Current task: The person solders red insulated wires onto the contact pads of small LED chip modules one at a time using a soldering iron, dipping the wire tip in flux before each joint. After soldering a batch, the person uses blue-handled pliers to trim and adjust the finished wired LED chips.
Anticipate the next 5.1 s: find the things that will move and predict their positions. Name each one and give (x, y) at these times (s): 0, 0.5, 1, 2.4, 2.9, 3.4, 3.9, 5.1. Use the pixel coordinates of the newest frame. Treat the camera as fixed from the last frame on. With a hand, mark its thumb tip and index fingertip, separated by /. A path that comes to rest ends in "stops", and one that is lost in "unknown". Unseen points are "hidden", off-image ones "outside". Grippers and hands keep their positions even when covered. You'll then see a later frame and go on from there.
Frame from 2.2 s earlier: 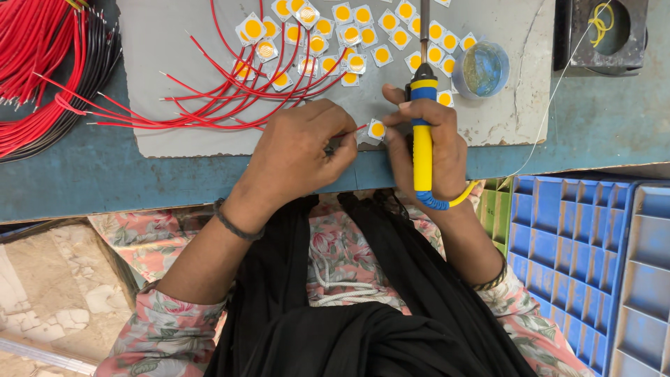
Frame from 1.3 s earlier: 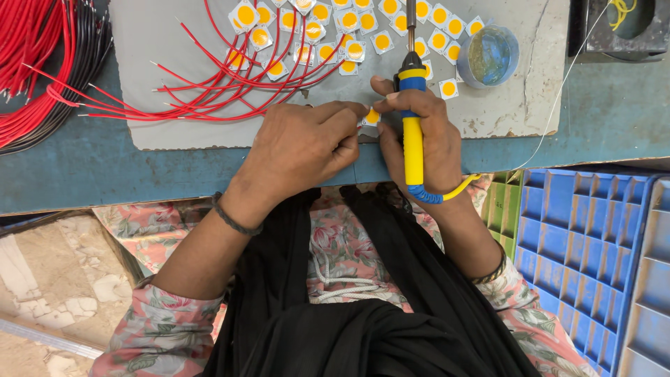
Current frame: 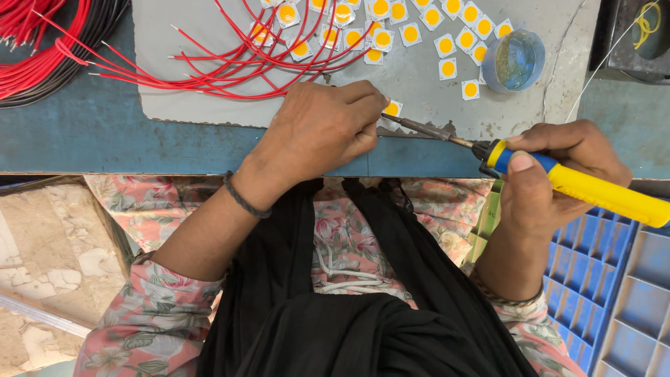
yellow and blue soldering iron: (550, 174) (548, 173) (547, 172) (649, 204) (642, 208) (629, 196) (625, 201) (615, 205)
square white and yellow LED chip: (392, 109) (392, 109) (391, 108) (359, 51) hidden hidden hidden hidden
bunch of LED chips with red wires: (241, 65) (241, 65) (241, 65) (241, 65) (276, 49) (246, 61) (277, 53) (255, 59)
left hand: (366, 125)/(369, 111) (367, 125)/(368, 113) (367, 124)/(369, 113) (336, 87)/(329, 80) outside (243, 113)/(192, 40) (256, 29)/(239, 25) outside
right hand: (523, 157)/(527, 141) (518, 152)/(527, 140) (510, 153)/(518, 143) (647, 184)/(637, 168) (647, 194)/(636, 173) (630, 179)/(612, 164) (627, 183)/(613, 168) (615, 189)/(602, 174)

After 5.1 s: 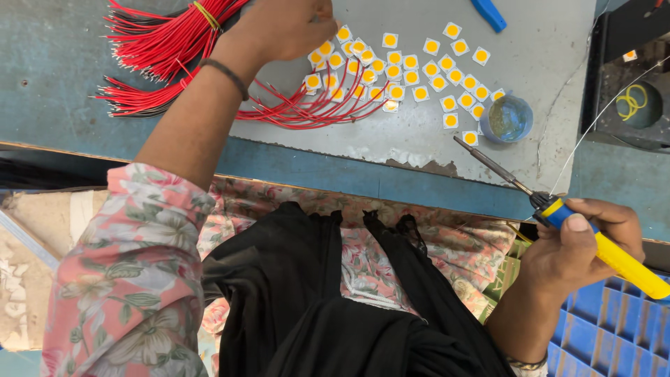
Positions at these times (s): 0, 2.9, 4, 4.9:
yellow and blue soldering iron: (588, 235) (638, 241) outside outside
bunch of LED chips with red wires: (304, 105) outside outside outside
left hand: (330, 28)/(323, 26) outside outside outside
right hand: (583, 218)/(578, 208) (633, 221)/(628, 215) outside outside

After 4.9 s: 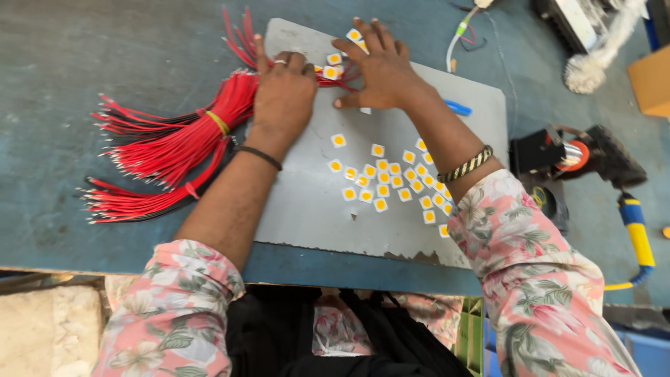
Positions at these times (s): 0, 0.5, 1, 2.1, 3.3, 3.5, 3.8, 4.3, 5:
tight bunch of red-wired LED chips: (341, 83) (346, 79) (344, 78) outside hidden hidden hidden hidden hidden
left hand: (310, 72)/(307, 59) (304, 77)/(303, 69) (303, 81)/(304, 77) (305, 80)/(306, 80) (304, 71)/(308, 64) (304, 72)/(307, 70) (313, 77)/(318, 71) (295, 68)/(297, 71) (309, 76)/(306, 79)
right hand: (335, 108)/(333, 40) (361, 76)/(350, 66) (361, 79)/(360, 71) outside (345, 29)/(337, 1) (355, 34)/(346, 7) (341, 37)/(332, 11) (337, 50)/(330, 18) (357, 39)/(351, 15)

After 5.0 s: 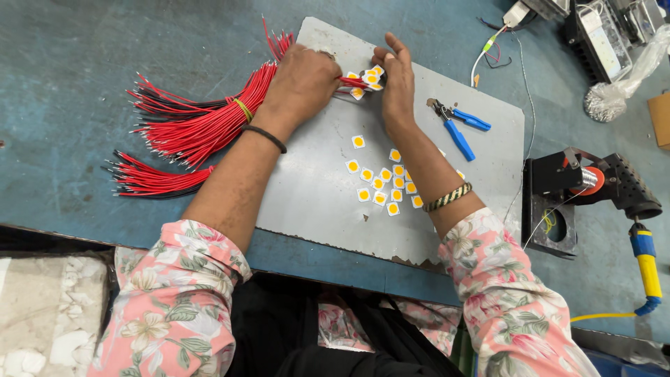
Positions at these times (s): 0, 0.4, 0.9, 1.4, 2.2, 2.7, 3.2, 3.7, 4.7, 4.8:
bunch of LED chips with red wires: (348, 82) (337, 82) (337, 81) (335, 83) (353, 80) (326, 92) stops
red and black wire bundle with pink band: (204, 176) (204, 176) (204, 176) (204, 176) (204, 176) (204, 176) (232, 171) (352, 303) (397, 321) (396, 320)
left hand: (339, 76)/(335, 79) (315, 66)/(321, 69) (321, 80)/(323, 64) (312, 81)/(319, 69) (344, 75)/(346, 69) unknown
right hand: (390, 44)/(386, 21) (390, 44)/(388, 20) (376, 67)/(378, 19) (377, 100)/(374, 68) (381, 77)/(382, 59) (461, 231)/(462, 208) (494, 296)/(492, 285) (501, 294)/(500, 283) (399, 283)/(397, 285) (399, 280)/(396, 284)

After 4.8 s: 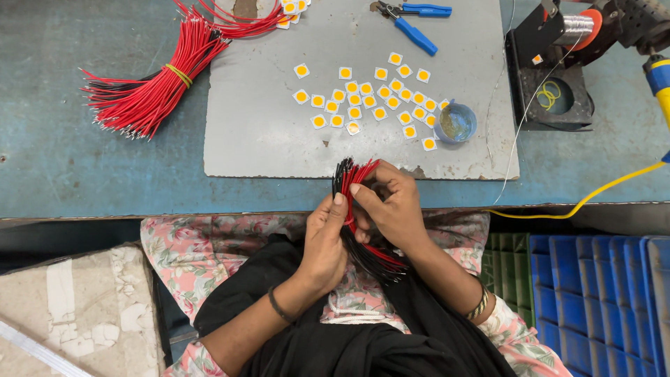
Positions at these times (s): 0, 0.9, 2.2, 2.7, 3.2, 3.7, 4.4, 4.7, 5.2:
red and black wire bundle with pink band: (351, 221) (347, 216) (324, 221) (57, 86) (89, 128) stops
small bunch of red wires: hidden (364, 183) (585, 105) (474, 146) (437, 161) (419, 205) (397, 204) (388, 198) (392, 197)
left hand: (338, 197)/(361, 201) (341, 190)/(346, 193) (329, 218)/(324, 209) (107, 118)/(87, 105) (435, 175)/(446, 156) (409, 225)/(412, 207) (394, 214)/(408, 210) (386, 208)/(400, 205) (389, 205)/(401, 209)
right hand: (353, 186)/(355, 192) (361, 184)/(351, 193) (640, 67)/(618, 59) (519, 117)/(501, 117) (461, 150)/(431, 152) (462, 171)/(448, 152) (403, 204)/(420, 160) (390, 199)/(391, 166) (393, 196)/(390, 166)

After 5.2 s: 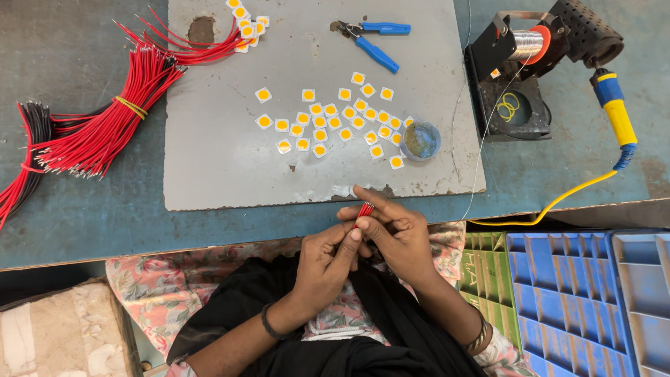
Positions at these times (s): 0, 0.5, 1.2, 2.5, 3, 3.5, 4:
small bunch of red wires: (360, 222) (359, 223) (353, 224) (351, 223) (351, 223) (346, 226) (334, 235)
left hand: (357, 232)/(370, 233) (355, 233)/(367, 240) (349, 230)/(349, 227) (345, 229)/(344, 226) (345, 229)/(345, 228) (346, 231)/(344, 232) (329, 249)/(334, 245)
right hand: (361, 221)/(357, 190) (359, 221)/(364, 179) (359, 218)/(364, 177) (361, 217)/(367, 174) (358, 218)/(362, 180) (354, 221)/(359, 182) (355, 158)/(361, 143)

